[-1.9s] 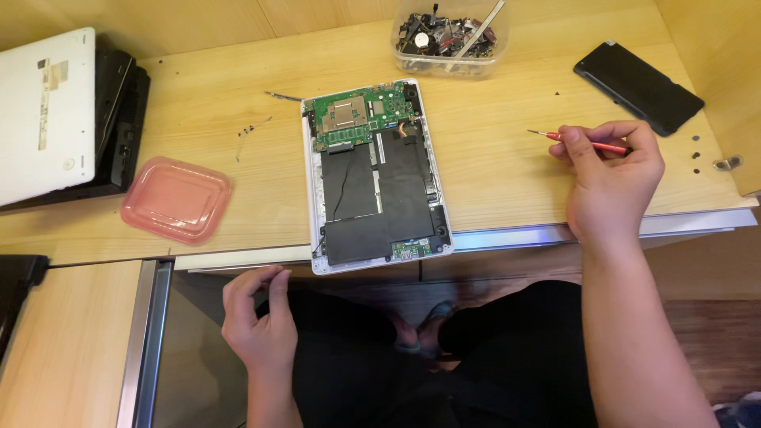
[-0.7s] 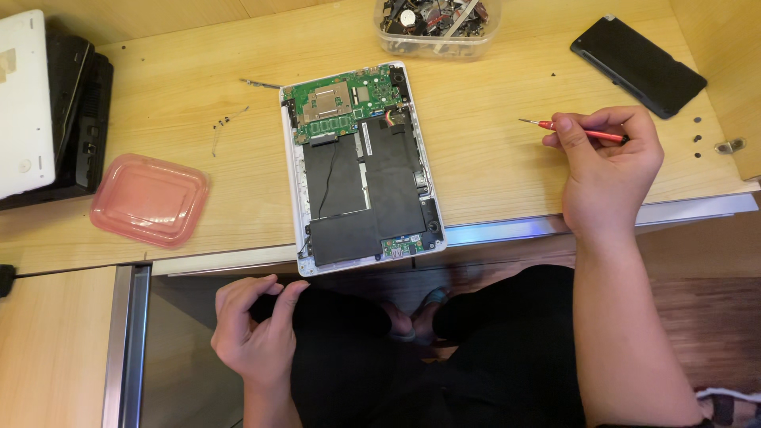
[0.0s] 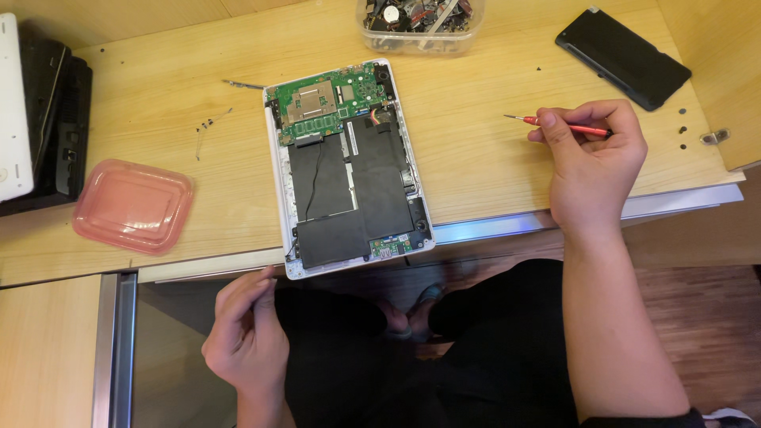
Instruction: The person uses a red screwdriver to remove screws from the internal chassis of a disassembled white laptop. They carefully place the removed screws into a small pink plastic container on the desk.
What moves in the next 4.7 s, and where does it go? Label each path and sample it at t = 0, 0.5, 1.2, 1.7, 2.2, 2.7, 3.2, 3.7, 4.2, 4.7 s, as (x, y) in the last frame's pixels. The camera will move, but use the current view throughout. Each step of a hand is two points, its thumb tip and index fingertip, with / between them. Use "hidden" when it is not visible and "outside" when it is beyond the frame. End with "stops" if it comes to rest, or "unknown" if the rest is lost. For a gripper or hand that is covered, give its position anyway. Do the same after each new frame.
red precision screwdriver: (564, 126) (563, 127) (564, 125) (515, 312) (489, 348) (484, 352) (485, 354) (478, 338) (469, 329) (388, 224)
tiny screw: hidden hidden hidden (381, 345) (407, 365) (408, 371) (409, 373) (409, 369) (404, 359) (358, 262)
left hand: (269, 282)/(269, 285) (274, 286)/(265, 282) (323, 313)/(313, 314) (396, 347)/(371, 345) (413, 361)/(392, 360) (418, 374)/(394, 367) (416, 380)/(391, 374) (419, 374)/(396, 373) (419, 368)/(385, 362) (350, 271)/(322, 232)
right hand: (544, 110)/(572, 119) (544, 112)/(572, 120) (539, 114)/(570, 119) (495, 327)/(528, 308) (467, 365)/(496, 345) (467, 371)/(493, 350) (471, 371)/(496, 351) (457, 366)/(494, 304) (447, 350)/(486, 295) (368, 253)/(369, 192)

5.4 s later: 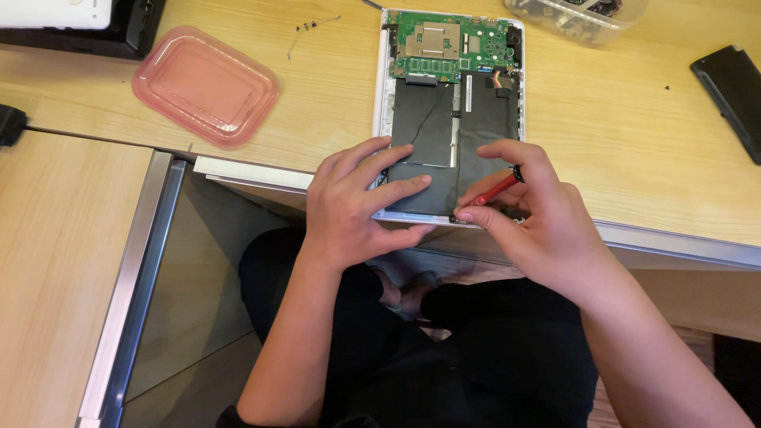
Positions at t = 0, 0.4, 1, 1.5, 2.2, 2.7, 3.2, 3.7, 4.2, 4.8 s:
red precision screwdriver: (493, 191) (494, 196) (500, 190) (483, 197) (478, 200) (478, 201) (482, 200) (515, 185) (689, 158) (688, 164)
left hand: (436, 218)/(428, 183) (432, 218)/(426, 184) (430, 220)/(424, 186) (427, 218)/(422, 186) (427, 219)/(421, 186) (429, 219)/(422, 186) (429, 218)/(423, 186) (438, 233)/(426, 186) (446, 214)/(455, 227) (373, 127)/(362, 116)
right hand: (461, 216)/(482, 157) (466, 216)/(486, 163) (471, 211)/(500, 163) (461, 218)/(482, 182) (457, 224)/(478, 187) (456, 224)/(478, 188) (454, 224)/(485, 186) (479, 204)/(523, 172) (664, 145)/(724, 148) (658, 152)/(724, 156)

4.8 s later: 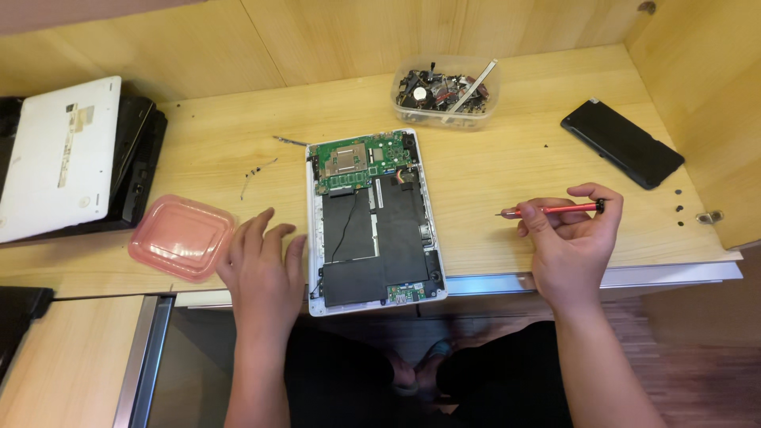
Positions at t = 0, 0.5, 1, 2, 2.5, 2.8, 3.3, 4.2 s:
red precision screwdriver: (552, 209) (556, 212) (563, 204) (501, 232) (500, 234) (500, 235) (507, 223) (504, 231)
opened white laptop chassis: (372, 219) (372, 218) (387, 224) (380, 217) stops
left hand: (300, 238)/(293, 231) (436, 291)/(414, 242) (346, 319)/(378, 281) (338, 264)/(336, 229) stops
right hand: (526, 205)/(575, 198) (530, 204)/(580, 199) (537, 196)/(582, 192) (485, 246)/(499, 238) (479, 238)/(503, 239) (490, 247)/(491, 247) (472, 225)/(494, 235) (494, 245)/(475, 225)

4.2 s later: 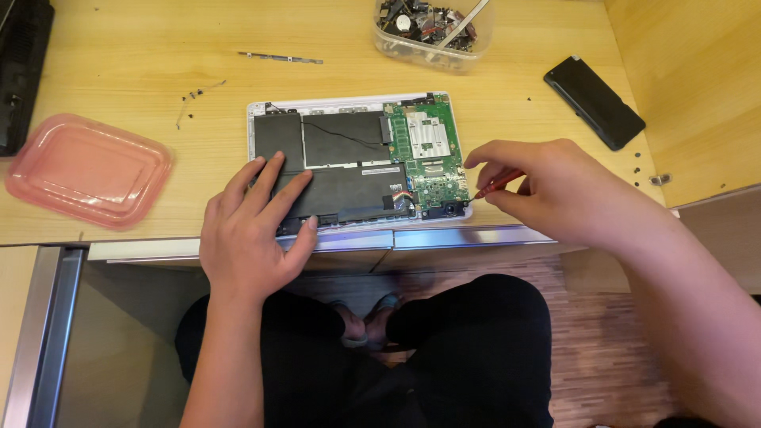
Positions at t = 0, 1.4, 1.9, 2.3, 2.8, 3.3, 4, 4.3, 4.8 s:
red precision screwdriver: (499, 182) hidden (523, 182) hidden hidden hidden (509, 193) stops
small black screw: (637, 155) (637, 155) (637, 155) (637, 155) hidden hidden (470, 196) (466, 203) (466, 204)
right hand: (488, 197)/(468, 175) (474, 207)/(476, 207) (498, 179)/(502, 176) (649, 155)/(667, 160) (660, 149)/(646, 157) (658, 152)/(646, 155) (480, 197)/(471, 205) (475, 203)/(473, 210) (472, 205)/(475, 209)

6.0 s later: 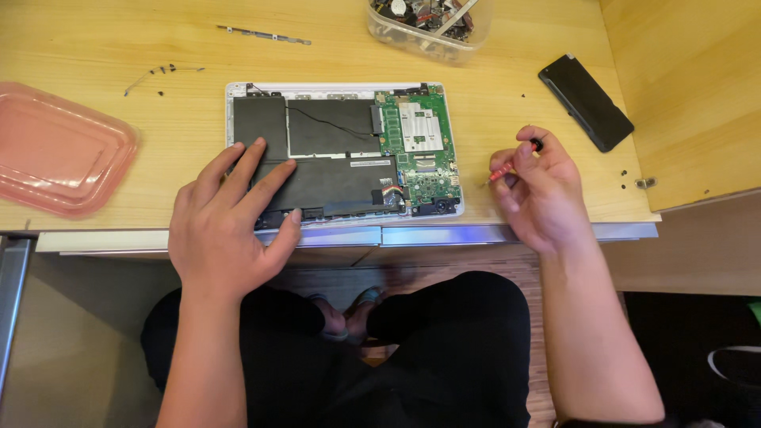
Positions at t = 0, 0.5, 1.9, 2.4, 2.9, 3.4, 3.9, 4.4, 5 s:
red precision screwdriver: (509, 165) (514, 171) (490, 194) (482, 184) (481, 188) (482, 188) (484, 187) (480, 201) (475, 218)
right hand: (521, 144)/(523, 140) (481, 179)/(529, 149) (473, 212)/(465, 176) (465, 187)/(466, 163) (470, 196)/(454, 166) (456, 199)/(483, 170) (482, 193)/(476, 183) (471, 187)/(484, 187) (443, 219)/(460, 218)

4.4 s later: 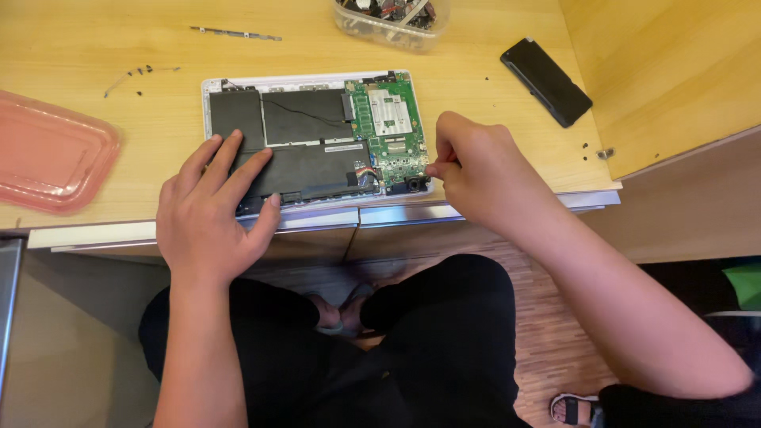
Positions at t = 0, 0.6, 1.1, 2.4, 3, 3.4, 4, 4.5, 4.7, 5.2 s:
red precision screwdriver: (447, 178) (443, 193) (437, 178) hidden hidden hidden hidden (406, 176) (410, 171) hidden
right hand: (439, 167)/(450, 165) (415, 197)/(429, 194) (406, 180)/(428, 179) (383, 172)/(389, 168) (388, 177)/(378, 166) (391, 180)/(377, 173) (389, 170)/(398, 167) (399, 197)/(377, 160) (406, 180)/(381, 160) (393, 173)/(393, 159)

